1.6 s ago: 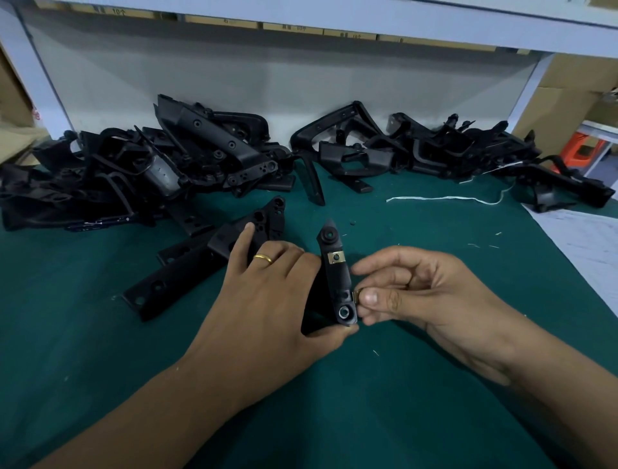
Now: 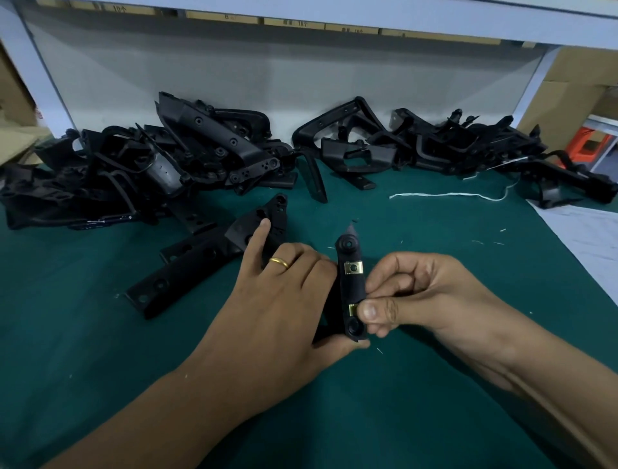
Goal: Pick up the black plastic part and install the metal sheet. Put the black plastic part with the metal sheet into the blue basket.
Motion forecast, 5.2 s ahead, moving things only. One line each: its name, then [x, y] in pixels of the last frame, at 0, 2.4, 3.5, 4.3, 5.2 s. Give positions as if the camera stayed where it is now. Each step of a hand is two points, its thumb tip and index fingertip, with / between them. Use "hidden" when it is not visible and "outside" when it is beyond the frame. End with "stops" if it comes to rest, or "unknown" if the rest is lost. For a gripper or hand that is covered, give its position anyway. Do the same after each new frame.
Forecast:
black plastic part: [191, 269] hidden [328, 294] [332, 294] [331, 280]
brass metal sheet clip: hidden hidden [450, 331] [416, 251] [386, 252]

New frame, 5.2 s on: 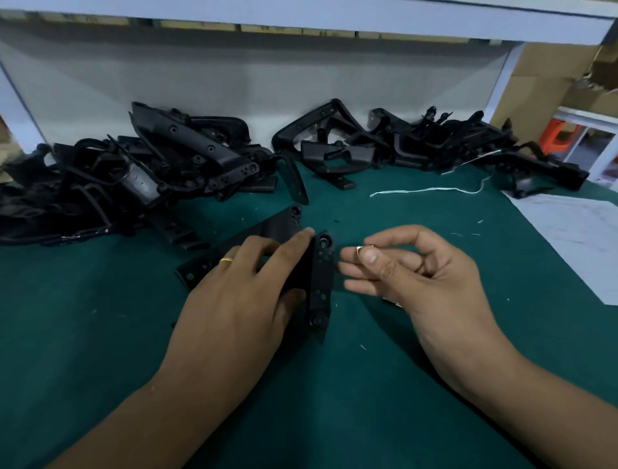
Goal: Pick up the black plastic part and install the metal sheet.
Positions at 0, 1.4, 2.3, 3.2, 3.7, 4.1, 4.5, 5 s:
black plastic part: [311, 280] [322, 290] [330, 306] [315, 287] [315, 289] [314, 288] [313, 282] [305, 265]
brass metal sheet clip: [363, 250] [345, 268] [355, 285] [328, 264] [330, 266] [329, 266] [327, 259] [315, 240]
brass metal sheet clip: hidden hidden hidden [387, 277] [377, 265] [378, 264] [368, 266] [354, 268]
left hand: [290, 296]/[298, 232] [300, 303]/[320, 231] [312, 309]/[341, 244] [299, 298]/[302, 251] [300, 299]/[302, 253] [298, 298]/[302, 252] [296, 294]/[297, 250] [285, 280]/[281, 229]
right hand: [368, 256]/[368, 247] [355, 271]/[350, 273] [364, 286]/[353, 242] [387, 284]/[386, 281] [382, 267]/[385, 263] [372, 274]/[377, 257] [361, 277]/[375, 266] [361, 273]/[340, 261]

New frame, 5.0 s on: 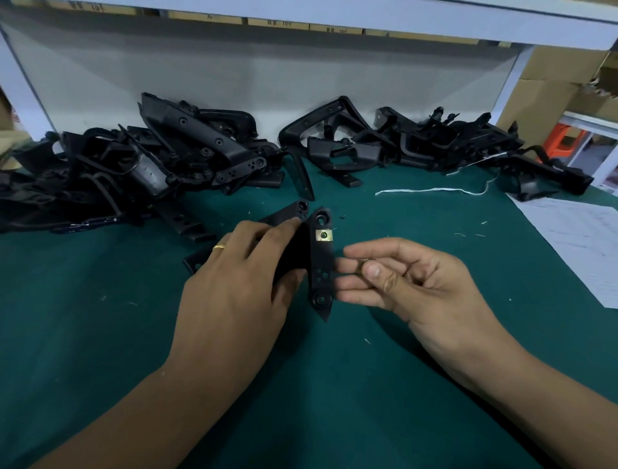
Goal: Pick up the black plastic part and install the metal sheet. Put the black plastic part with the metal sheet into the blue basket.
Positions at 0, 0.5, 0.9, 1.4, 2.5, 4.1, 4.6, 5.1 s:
black plastic part: [313, 259] [317, 257] [315, 256] [318, 259] [336, 278] hidden hidden hidden
black plastic part: [275, 219] [275, 219] [275, 219] [275, 219] [275, 219] hidden hidden [277, 258]
brass metal sheet clip: [323, 235] [330, 237] [327, 235] [330, 236] [347, 255] hidden hidden hidden
brass metal sheet clip: [362, 263] [348, 271] [345, 273] [340, 279] [340, 293] hidden hidden hidden
left hand: [293, 273]/[290, 222] [297, 270]/[292, 212] [297, 267]/[290, 209] [297, 269]/[292, 213] [314, 290]/[329, 245] unknown
right hand: [368, 268]/[348, 256] [360, 277]/[353, 266] [349, 278]/[345, 276] [351, 284]/[338, 287] [347, 292]/[343, 292] unknown

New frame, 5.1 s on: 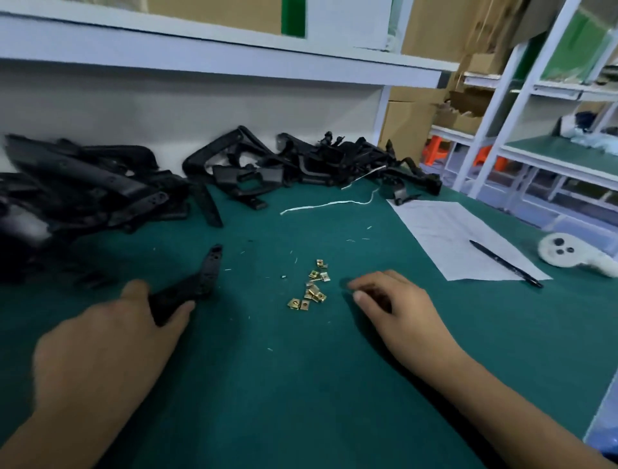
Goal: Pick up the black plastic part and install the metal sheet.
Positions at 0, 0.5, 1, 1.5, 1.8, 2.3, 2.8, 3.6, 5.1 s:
black plastic part: [185, 290] [210, 296] [213, 288] [209, 282] [211, 284] [219, 290] [221, 291] [219, 300] [215, 292]
brass metal sheet clip: [324, 277] [330, 276] [334, 269] [260, 254] [260, 270] [251, 272] [250, 275] [246, 282] [234, 272]
left hand: [181, 304]/[128, 317] [210, 316]/[178, 306] [207, 304]/[186, 283] [196, 295]/[179, 253] [198, 294]/[180, 255] [203, 300]/[191, 259] [204, 304]/[196, 263] [199, 312]/[193, 272] [204, 303]/[198, 268]
right hand: [356, 297]/[348, 290] [328, 282]/[331, 278] [337, 269]/[336, 262] [251, 264]/[254, 254] [252, 285]/[248, 264] [256, 275]/[243, 272] [252, 277]/[244, 276] [247, 286]/[245, 288] [324, 256]/[316, 253]

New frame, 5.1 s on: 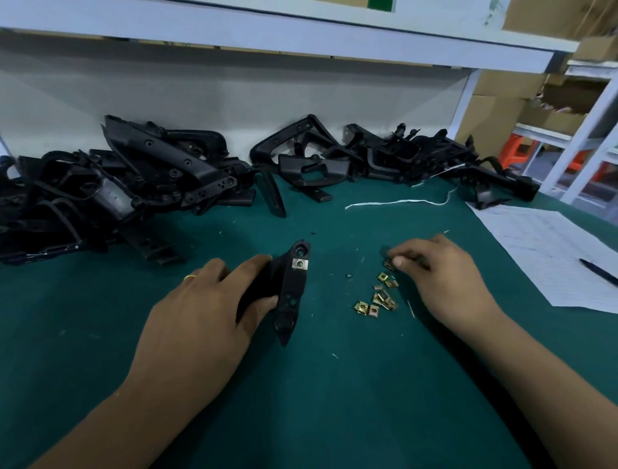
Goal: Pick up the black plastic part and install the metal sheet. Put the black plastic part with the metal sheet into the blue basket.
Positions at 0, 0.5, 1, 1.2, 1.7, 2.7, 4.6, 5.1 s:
brass metal sheet clip: [300, 264] [301, 264] [301, 265] [302, 265] [292, 251] [296, 253] hidden hidden
brass metal sheet clip: [389, 264] [386, 253] [370, 256] [367, 254] [312, 281] [303, 293] hidden hidden
left hand: [273, 294]/[266, 256] [273, 297]/[267, 259] [274, 296]/[267, 257] [273, 295]/[268, 257] [264, 288]/[253, 246] [265, 287]/[255, 243] unknown
right hand: [398, 258]/[388, 253] [391, 251]/[392, 252] [377, 250]/[379, 251] [377, 252]/[375, 251] [320, 290]/[317, 277] [314, 287]/[310, 307] unknown

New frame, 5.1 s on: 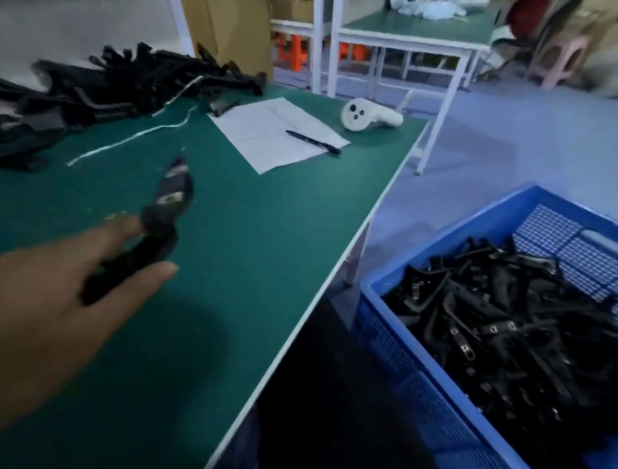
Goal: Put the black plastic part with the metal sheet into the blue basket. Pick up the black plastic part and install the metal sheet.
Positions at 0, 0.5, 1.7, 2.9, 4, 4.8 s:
brass metal sheet clip: hidden hidden hidden [111, 202] outside outside

